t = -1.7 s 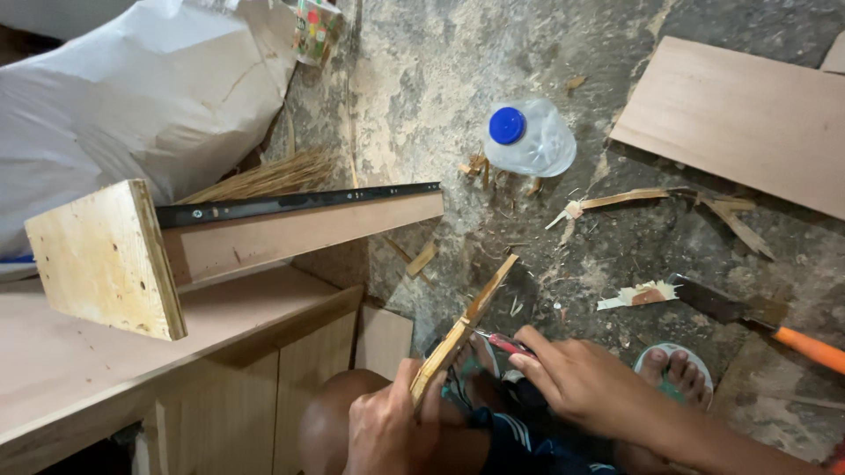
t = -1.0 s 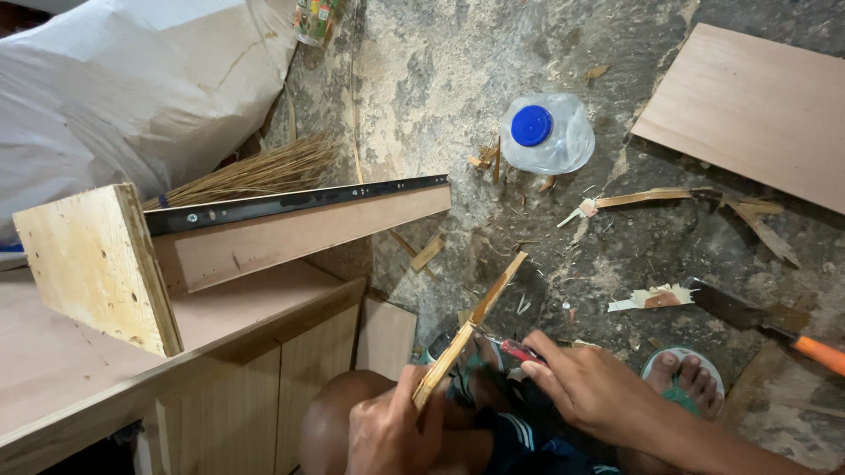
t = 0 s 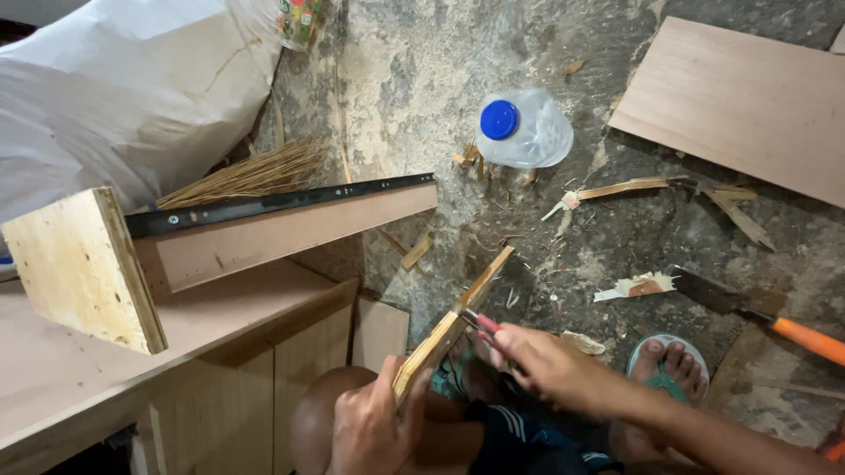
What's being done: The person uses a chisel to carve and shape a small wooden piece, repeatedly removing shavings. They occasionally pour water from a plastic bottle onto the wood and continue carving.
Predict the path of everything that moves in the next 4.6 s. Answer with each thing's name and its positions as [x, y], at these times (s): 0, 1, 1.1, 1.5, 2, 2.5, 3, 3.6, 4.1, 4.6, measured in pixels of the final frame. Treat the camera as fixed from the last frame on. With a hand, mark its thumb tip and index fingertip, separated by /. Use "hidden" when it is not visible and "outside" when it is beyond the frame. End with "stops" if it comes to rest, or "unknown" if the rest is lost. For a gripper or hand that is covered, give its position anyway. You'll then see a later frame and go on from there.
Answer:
red utility knife: [487, 326] [480, 329] [482, 329] [495, 334] [493, 338] [506, 311] [501, 338] [500, 322] [500, 336] [489, 324]
right hand: [501, 334]/[498, 369] [490, 352]/[506, 339] [491, 351]/[502, 340] [509, 352]/[508, 358] [505, 360]/[518, 343] [520, 322]/[509, 357] [510, 358]/[526, 348] [517, 332]/[508, 368] [510, 357]/[525, 349] [504, 342]/[501, 351]

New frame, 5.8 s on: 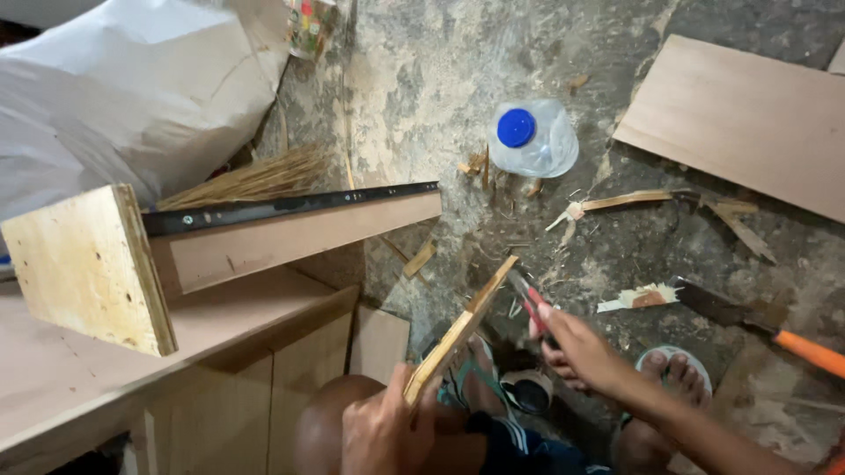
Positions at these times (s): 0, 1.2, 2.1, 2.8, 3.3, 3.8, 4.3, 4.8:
red utility knife: [532, 300] [503, 318] [493, 318] [509, 333] [497, 322] [509, 329] [504, 324] [521, 336]
right hand: [545, 311]/[534, 343] [517, 321]/[514, 365] [505, 338]/[516, 332] [517, 355]/[529, 345] [514, 345]/[518, 334] [516, 351]/[527, 342] [514, 347]/[521, 320] [525, 353]/[536, 349]

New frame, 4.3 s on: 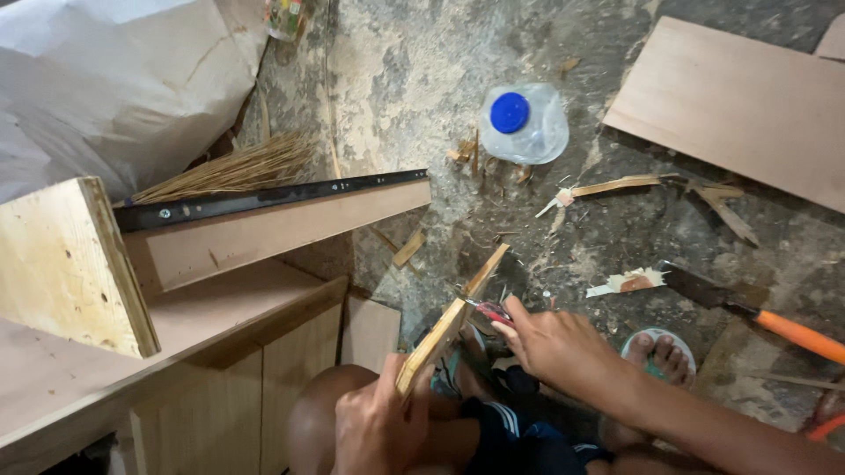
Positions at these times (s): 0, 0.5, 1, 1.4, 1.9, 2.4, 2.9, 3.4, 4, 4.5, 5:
small plywood piece: [452, 318] [459, 323] [452, 317] [464, 330] [460, 316] [467, 324] [465, 321] [465, 328] [450, 356] [390, 357] [366, 347]
red utility knife: [494, 313] [503, 319] [495, 312] [523, 295] [506, 316] [512, 294] [512, 318] [524, 297] [568, 303] stops
clear plastic bottle with blue cap: [523, 123] [523, 123] [523, 123] [523, 123] [523, 123] [523, 123] [523, 123] [523, 123] [523, 123] [551, 143] [576, 242]
left hand: [427, 375]/[411, 372] [435, 376]/[418, 373] [429, 371]/[409, 366] [439, 390]/[424, 385] [433, 381]/[424, 372] [444, 384]/[429, 383] [433, 388]/[428, 369] [460, 385]/[461, 394] [437, 397]/[413, 395] [354, 399]/[344, 375] [339, 367]/[336, 368]
right hand: [504, 334]/[510, 308] [514, 340]/[525, 336] [505, 333]/[519, 321] [541, 315]/[532, 346] [517, 340]/[529, 320] [530, 312]/[523, 349] [518, 340]/[527, 319] [539, 308]/[529, 344] [517, 244]/[583, 132] [506, 214]/[538, 130] [568, 318]/[531, 238]

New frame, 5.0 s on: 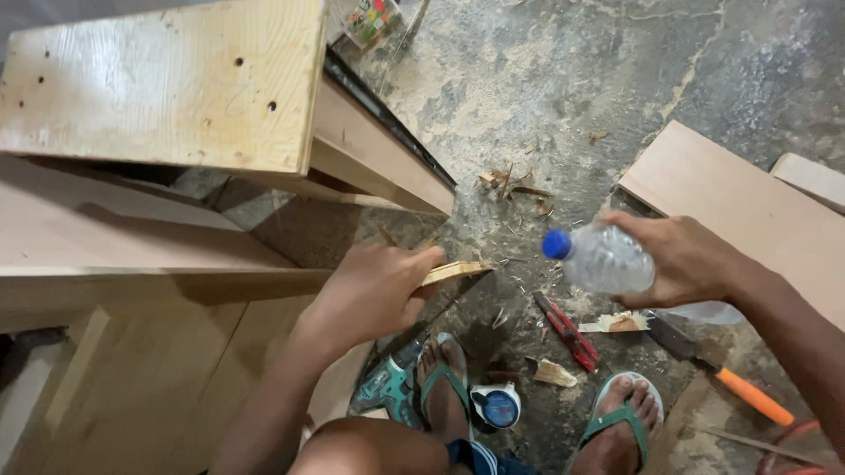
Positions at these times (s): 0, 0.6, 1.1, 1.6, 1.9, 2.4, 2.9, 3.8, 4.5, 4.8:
small plywood piece: [452, 273] [448, 273] [447, 274] [451, 273] [452, 269] [466, 281] [472, 279] [481, 257] [493, 247] [484, 258]
red utility knife: [566, 331] [566, 331] [566, 331] [566, 331] [566, 331] [562, 321] [549, 310] [501, 311] [510, 304] [511, 305]
clear plastic bottle with blue cap: [607, 260] [574, 266] [568, 259] [599, 154] [594, 137] [608, 135] stops
left hand: [413, 290]/[416, 286] [410, 297]/[419, 280] [408, 295]/[414, 285] [419, 297]/[423, 278] [419, 286]/[415, 274] [440, 290]/[436, 296] [451, 292]/[430, 270] [457, 292]/[457, 271] [468, 282]/[467, 266] [457, 299]/[458, 276]
right hand: [618, 303]/[596, 229] [595, 301]/[569, 236] [586, 295]/[553, 224] [572, 185]/[621, 109] [566, 161]/[622, 96] [568, 342]/[590, 331] [564, 331]/[553, 318] [524, 306]/[535, 309] [535, 293]/[536, 311] [533, 294]/[543, 303]

